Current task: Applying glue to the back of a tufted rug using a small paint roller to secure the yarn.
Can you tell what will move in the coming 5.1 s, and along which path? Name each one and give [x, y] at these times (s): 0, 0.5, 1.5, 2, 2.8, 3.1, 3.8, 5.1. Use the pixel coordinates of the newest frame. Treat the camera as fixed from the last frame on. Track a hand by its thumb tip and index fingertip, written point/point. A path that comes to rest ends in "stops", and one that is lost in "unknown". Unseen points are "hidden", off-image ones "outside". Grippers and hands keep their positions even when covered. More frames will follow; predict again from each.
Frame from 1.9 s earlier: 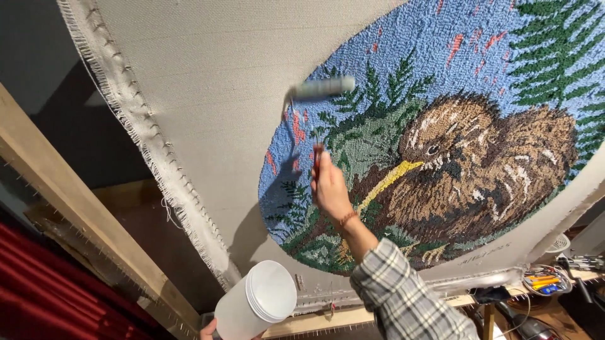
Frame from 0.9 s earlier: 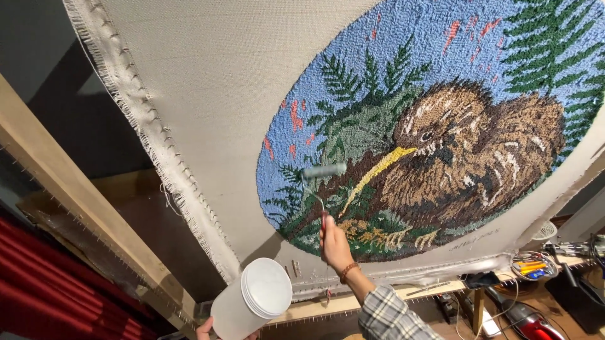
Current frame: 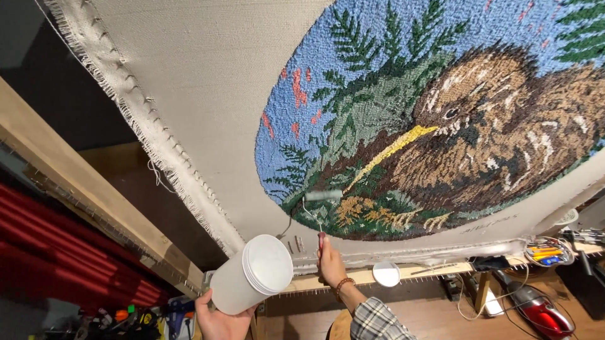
small paint roller with red handle: [321, 230] [316, 249] [316, 249] [345, 228] [328, 235] [363, 226] [375, 215] [405, 221]
white plastic glue jar: [251, 275] [237, 289] [237, 295] [235, 298] [256, 287] [261, 285] [293, 275] [315, 260]
left hand: [209, 287]/[225, 273] [192, 304]/[209, 292] [194, 310]/[205, 300] [190, 314]/[207, 303] [215, 298]/[229, 287] [220, 297]/[235, 284] [257, 283]/[270, 275] [285, 271]/[292, 259]
right hand: [327, 237]/[319, 260] [321, 251]/[316, 271] [320, 248]/[316, 267] [344, 229]/[345, 254] [332, 238]/[329, 253] [361, 236]/[359, 233] [378, 222]/[386, 243] [411, 226]/[423, 245]

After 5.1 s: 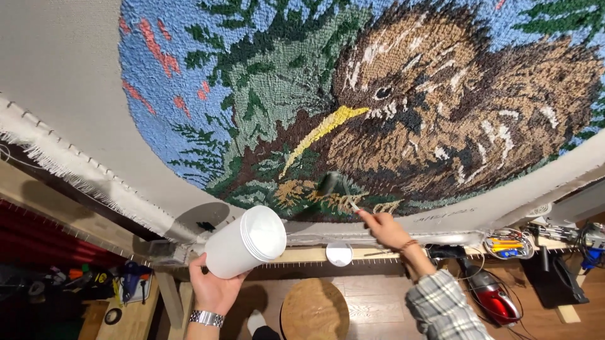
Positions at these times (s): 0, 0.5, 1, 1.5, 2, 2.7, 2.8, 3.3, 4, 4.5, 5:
small paint roller with red handle: [354, 206] [307, 210] [358, 219] [322, 220] [307, 221] [317, 234] [300, 232] [328, 239] [321, 241] [317, 242] [311, 243]
white plastic glue jar: [246, 242] [238, 232] [231, 236] [224, 235] [229, 239] [227, 240] [225, 240] [225, 239] [218, 241] stops
left hand: [206, 253]/[223, 238] [197, 241]/[215, 229] [190, 241]/[205, 230] [183, 239]/[199, 227] [189, 243]/[204, 232] [187, 244]/[201, 233] [184, 244]/[199, 233] [186, 242]/[201, 232] [178, 245]/[193, 234] [174, 248]/[192, 238] [179, 247]/[196, 236]
right hand: [359, 212]/[369, 232] [308, 212]/[326, 229] [359, 222]/[362, 242] [324, 223]/[330, 242] [308, 225]/[318, 244] [318, 236]/[324, 257] [301, 234]/[308, 253] [328, 243]/[332, 264] [321, 245]/[322, 264] [317, 245]/[312, 265] [312, 243]/[304, 264]

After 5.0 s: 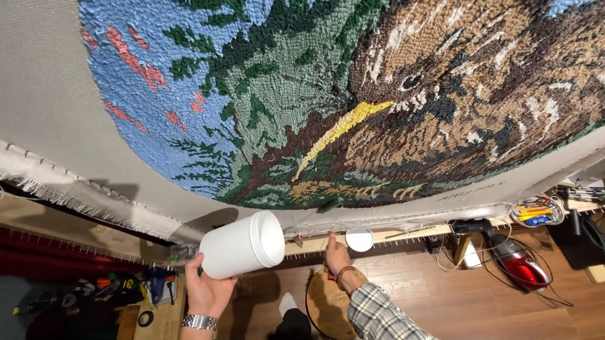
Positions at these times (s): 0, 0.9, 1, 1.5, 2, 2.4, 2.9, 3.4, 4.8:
small paint roller with red handle: [332, 231] [333, 218] [335, 215] [336, 215] [332, 220] [330, 219] [339, 217] [355, 211] [357, 219]
left hand: [201, 255]/[216, 240] [199, 257]/[213, 243] [199, 257]/[213, 244] [200, 256]/[216, 243] [198, 256]/[212, 242] [197, 260]/[213, 245] [192, 263]/[209, 248] [196, 264]/[213, 247] [207, 260]/[222, 248]
right hand: [333, 232]/[327, 253] [335, 218]/[335, 226] [336, 215]/[340, 224] [339, 216]/[341, 225] [334, 218]/[336, 227] [330, 217]/[331, 227] [338, 215]/[338, 228] [357, 211]/[356, 230] [358, 222]/[357, 230]

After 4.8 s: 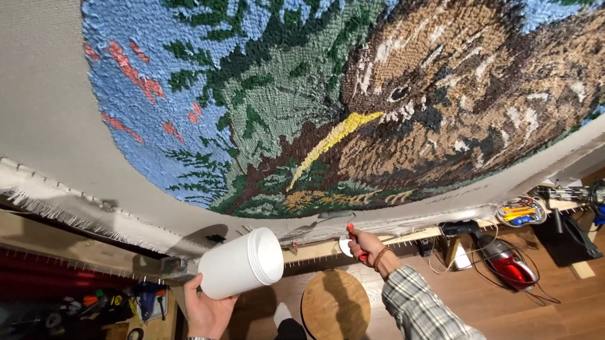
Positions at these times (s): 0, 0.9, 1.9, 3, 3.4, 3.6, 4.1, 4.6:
small paint roller with red handle: [350, 226] [347, 223] [354, 207] [351, 206] [367, 152] [361, 162] [354, 147] [353, 166]
white plastic glue jar: [241, 263] [254, 256] [263, 258] [268, 256] [274, 249] [276, 247] [265, 248] [263, 244]
left hand: [199, 273]/[215, 260] [214, 264]/[227, 250] [221, 265]/[236, 253] [227, 264]/[243, 251] [235, 255]/[249, 243] [236, 252]/[251, 241] [222, 257]/[235, 248] [218, 256]/[235, 249]
right hand: [351, 229]/[350, 237] [347, 224]/[346, 232] [357, 216]/[353, 223] [351, 216]/[347, 225] [367, 169]/[353, 178] [362, 178]/[348, 185] [350, 160]/[343, 176] [352, 180]/[351, 195]

